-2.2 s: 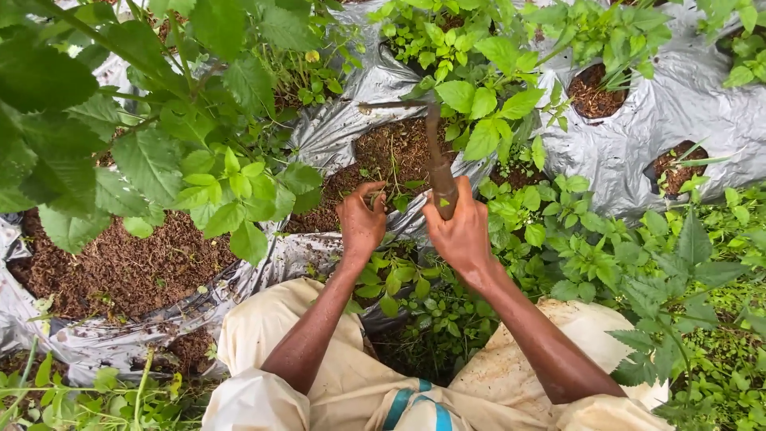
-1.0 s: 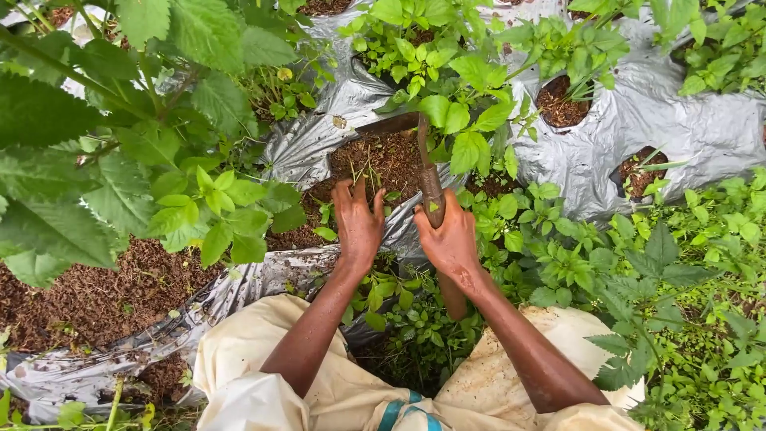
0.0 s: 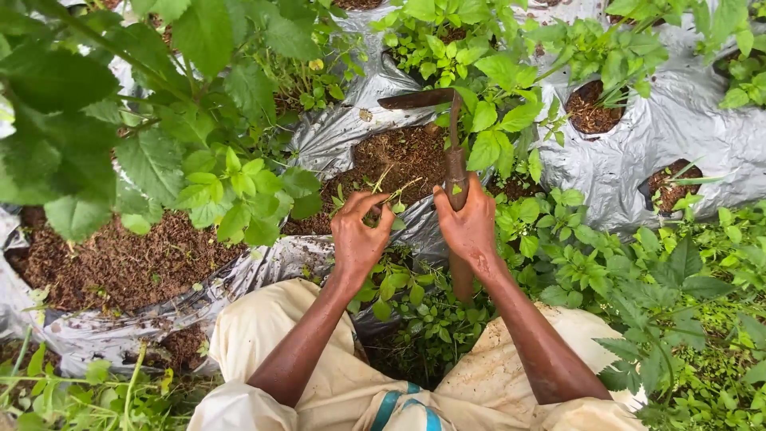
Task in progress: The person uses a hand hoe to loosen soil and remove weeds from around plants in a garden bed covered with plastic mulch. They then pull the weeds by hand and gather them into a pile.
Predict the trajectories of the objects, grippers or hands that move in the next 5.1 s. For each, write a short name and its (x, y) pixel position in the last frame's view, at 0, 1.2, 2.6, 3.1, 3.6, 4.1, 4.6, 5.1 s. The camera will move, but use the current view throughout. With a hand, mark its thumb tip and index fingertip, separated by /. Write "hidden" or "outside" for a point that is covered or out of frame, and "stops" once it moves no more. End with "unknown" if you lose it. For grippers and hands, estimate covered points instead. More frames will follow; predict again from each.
hand hoe with wooden handle: (456, 171) (398, 257) (350, 230) (333, 231) (341, 213) (344, 208) (333, 221) (324, 200)
long leafy weed stalk: hidden (167, 185) (113, 315) (131, 340) stops
left hand: (383, 205)/(387, 196) (205, 358)/(195, 356) (243, 268)/(216, 244) (254, 249)/(225, 222) (271, 229)/(277, 227) (277, 232)/(284, 232) (289, 237)/(280, 226) (284, 239)/(270, 218)
right hand: (439, 191)/(448, 194) (385, 282)/(388, 281) (335, 250)/(344, 249) (322, 251)/(329, 246) (328, 236)/(337, 233) (329, 228)/(337, 223) (326, 235)/(334, 226) (299, 223)/(304, 219)

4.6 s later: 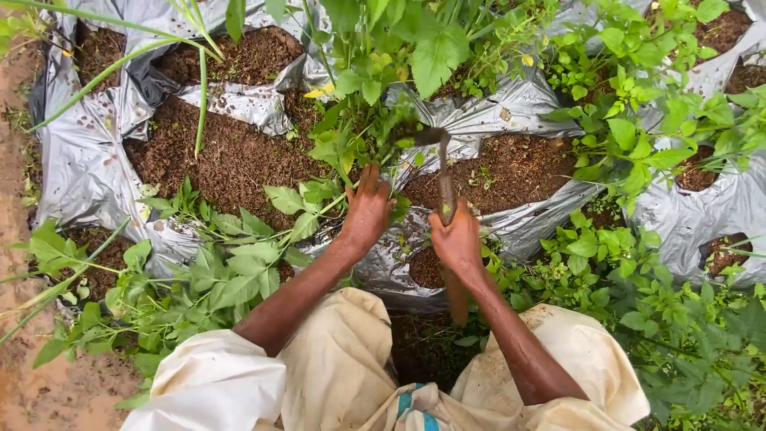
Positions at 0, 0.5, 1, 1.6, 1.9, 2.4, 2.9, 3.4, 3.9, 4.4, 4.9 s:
hand hoe with wooden handle: (448, 204) (469, 183) (495, 184) (495, 195) stops
left hand: (393, 207)/(387, 196) (392, 208)/(384, 185) (378, 185)/(373, 160) (381, 187)/(376, 160) (364, 182)/(376, 163) (366, 184)/(379, 168) (369, 180)/(378, 156) (380, 167)/(379, 158) (383, 170)/(385, 162) stops
right hand: (444, 215)/(451, 208) (441, 196)/(446, 194) (476, 189)/(483, 191) (405, 173)/(408, 170) (423, 160)/(420, 155) (425, 140)/(422, 141) (413, 151)/(413, 145) (404, 157)/(405, 150) (405, 147)/(407, 140) (403, 153)/(413, 159) (415, 163)/(419, 166)

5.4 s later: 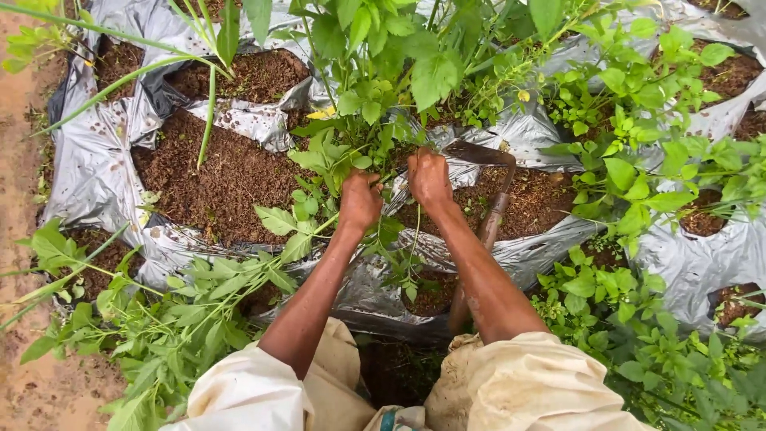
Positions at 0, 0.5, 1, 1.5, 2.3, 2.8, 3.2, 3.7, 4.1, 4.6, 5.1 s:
handful of leafy weed stems: (359, 162) (363, 165) (359, 162) (358, 165) (301, 237) (322, 223) (312, 225) (316, 259) (116, 296) (141, 280) hidden
left hand: (378, 197)/(382, 182) (381, 194)/(385, 182) (377, 192)/(382, 182) (361, 198)/(369, 185) (305, 258)/(305, 270) (334, 243)/(323, 224) (312, 222)/(318, 240) (276, 208)/(313, 215) (182, 196)/(182, 206) (233, 224)/(218, 214) (363, 191)/(360, 186)
right hand: (412, 161)/(412, 170) (393, 162)/(410, 159) (416, 150)/(411, 153) (396, 165)/(402, 185) (366, 235)/(367, 241) (364, 187)/(362, 191) (379, 197)/(375, 204) (346, 265)/(343, 261) (320, 279)/(323, 269) (359, 236)/(369, 242) (418, 171)/(416, 160)

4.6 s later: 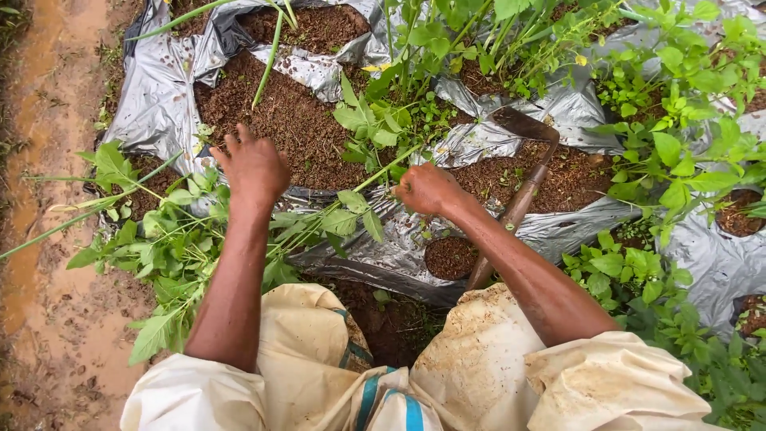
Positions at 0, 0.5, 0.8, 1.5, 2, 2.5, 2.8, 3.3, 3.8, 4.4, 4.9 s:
bunch of small green weeds: hidden (400, 117) (388, 125) (391, 134) (395, 136) (398, 125) (391, 127) (422, 115) (416, 129) (409, 127) (409, 163)
left hand: (284, 161)/(271, 151) (408, 147)/(406, 142) (421, 152)/(427, 142) (410, 156)/(409, 157) (412, 152)/(412, 155) (407, 149)/(411, 153) (410, 144)/(414, 146) (421, 153)/(431, 138) (430, 155)/(427, 142) (428, 146)/(426, 142) (375, 122)/(384, 100)
right hand: (397, 192)/(405, 200) (463, 135)/(464, 123) (450, 122)/(449, 91) (436, 131)/(428, 123) (442, 145)/(437, 137) (448, 141)/(434, 121) (425, 152)/(424, 142) (475, 104)/(470, 110) (449, 126)/(455, 127) (447, 127)/(447, 120) (433, 152)/(435, 149)

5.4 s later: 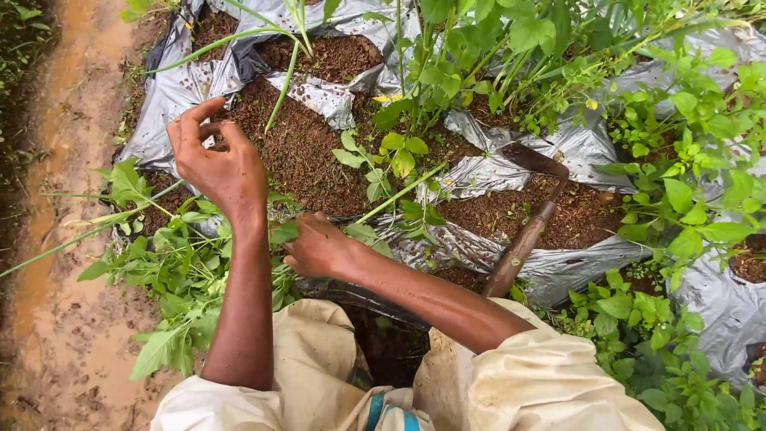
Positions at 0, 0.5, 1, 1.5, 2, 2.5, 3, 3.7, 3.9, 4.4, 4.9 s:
bunch of small green weeds: (285, 233) (282, 215) (282, 215) (282, 215) (282, 215) (282, 215) (282, 215) hidden hidden hidden hidden
small weed sprig with pale leaves: (359, 162) (359, 162) (359, 134) (359, 137) (361, 137) (365, 133) (356, 140) (254, 244) hidden hidden hidden
left hand: (223, 130)/(223, 102) (354, 158)/(366, 141) (409, 165)/(412, 167) (403, 164)/(406, 180) (406, 168)/(405, 184) (406, 162)/(409, 178) (406, 166)/(404, 159) (243, 265)/(243, 251) (271, 226)/(260, 218) (391, 139)/(414, 115) (394, 136)/(399, 124)
right hand: (289, 254)/(285, 239) (389, 196)/(384, 192) (423, 149)/(420, 129) (423, 153)/(423, 159) (412, 150)/(410, 142) (417, 144)/(412, 149) (406, 157)/(400, 159) (433, 146)/(422, 128) (437, 148)/(425, 138) (430, 146)/(429, 147) (434, 143)/(433, 143)

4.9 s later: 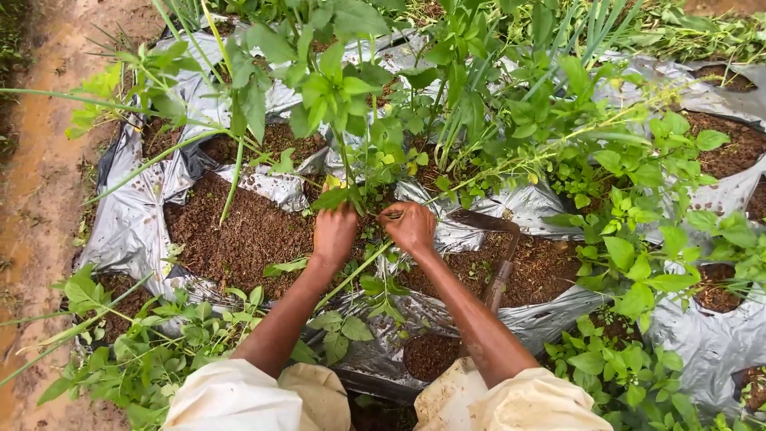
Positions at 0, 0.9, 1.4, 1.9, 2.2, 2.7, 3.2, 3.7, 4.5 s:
thin long-stemmed weed: (227, 114) (256, 259) (259, 258) (279, 291) (283, 293) (295, 291) (296, 273) (297, 278) (303, 273)
left hand: (346, 210)/(350, 197) (358, 223)/(359, 221) (361, 225)/(361, 226) (357, 233)/(361, 234) (362, 234)/(366, 230) (363, 231)/(366, 226) (369, 219)/(368, 223) (364, 211)/(363, 220) (367, 211)/(369, 223)
right hand: (384, 215)/(383, 214) (379, 214)/(389, 220) (377, 215)/(381, 222) (380, 214)/(386, 202) (370, 205)/(375, 190) (378, 199)/(377, 196) (376, 196)/(378, 205) (376, 193)/(375, 198) (377, 190)/(378, 198)

